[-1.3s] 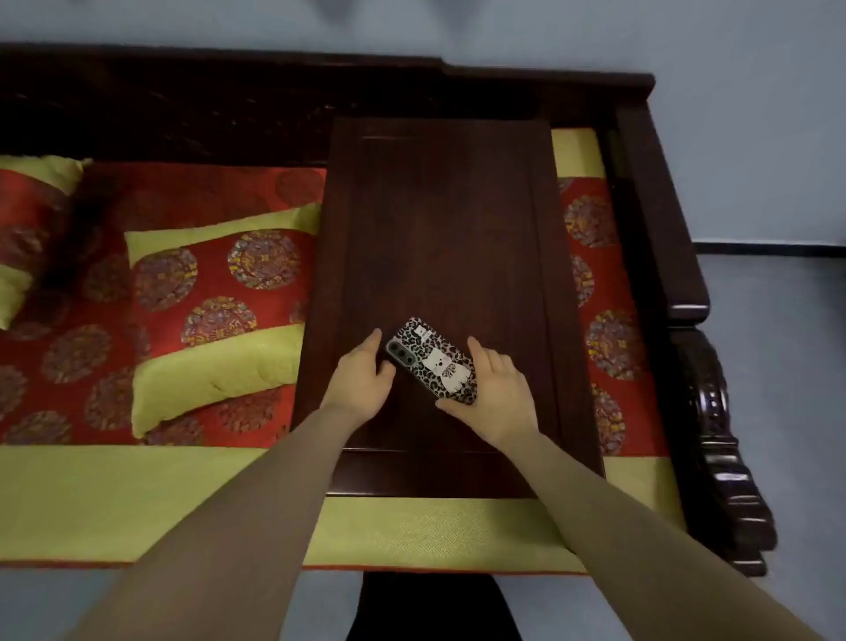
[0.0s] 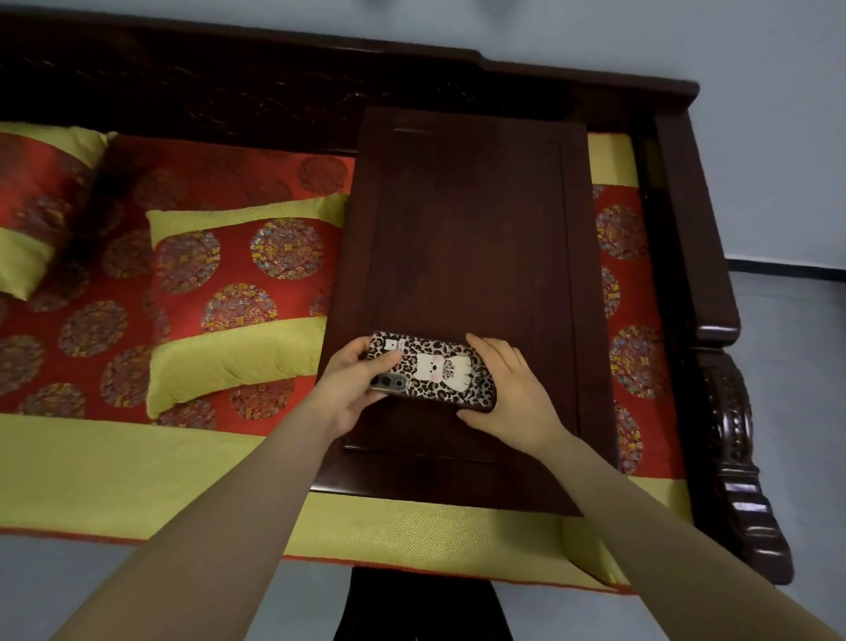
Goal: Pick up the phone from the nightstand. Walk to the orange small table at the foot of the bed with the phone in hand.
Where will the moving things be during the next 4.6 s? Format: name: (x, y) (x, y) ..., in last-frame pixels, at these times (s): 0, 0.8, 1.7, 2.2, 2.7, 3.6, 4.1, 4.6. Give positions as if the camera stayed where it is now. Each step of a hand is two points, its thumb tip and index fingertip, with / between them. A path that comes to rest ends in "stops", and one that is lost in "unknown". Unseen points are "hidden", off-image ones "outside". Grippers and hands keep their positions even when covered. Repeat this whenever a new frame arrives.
phone in leopard-print case: (430, 370) outside hidden outside outside outside outside outside
left hand: (404, 357)/(398, 348) outside unknown
right hand: (458, 415)/(469, 337) outside unknown

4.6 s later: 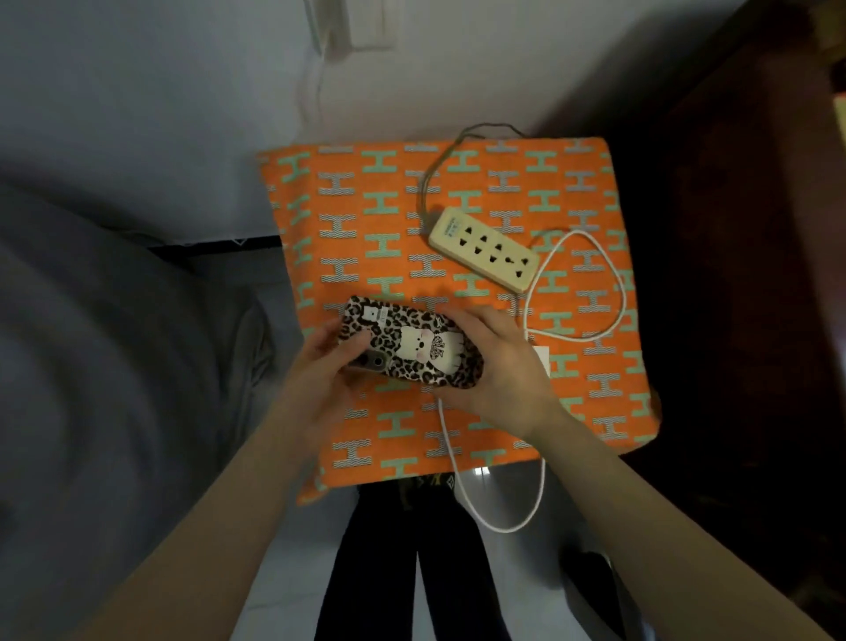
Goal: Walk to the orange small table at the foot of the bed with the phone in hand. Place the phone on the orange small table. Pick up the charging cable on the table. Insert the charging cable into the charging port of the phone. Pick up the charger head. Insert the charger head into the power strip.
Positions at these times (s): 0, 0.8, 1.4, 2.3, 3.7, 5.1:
phone in leopard-print case: (410, 344) (371, 325) (389, 309) (394, 309) (395, 334) (395, 334)
white charging cable: (449, 449) (449, 449) (438, 383) (446, 398) (458, 333) (458, 333)
white charger head: (541, 359) (541, 359) hidden hidden (534, 235) (498, 240)
left hand: (370, 341)/(365, 322) (361, 309)/(353, 295) (373, 290)/(385, 286) (381, 292)/(382, 283) (475, 268)/(480, 215) (479, 268)/(469, 232)
right hand: (430, 391)/(441, 303) (541, 366)/(554, 364) (480, 335)/(460, 329) (481, 350)/(481, 352) (528, 241)/(548, 219) (486, 239)/(503, 240)

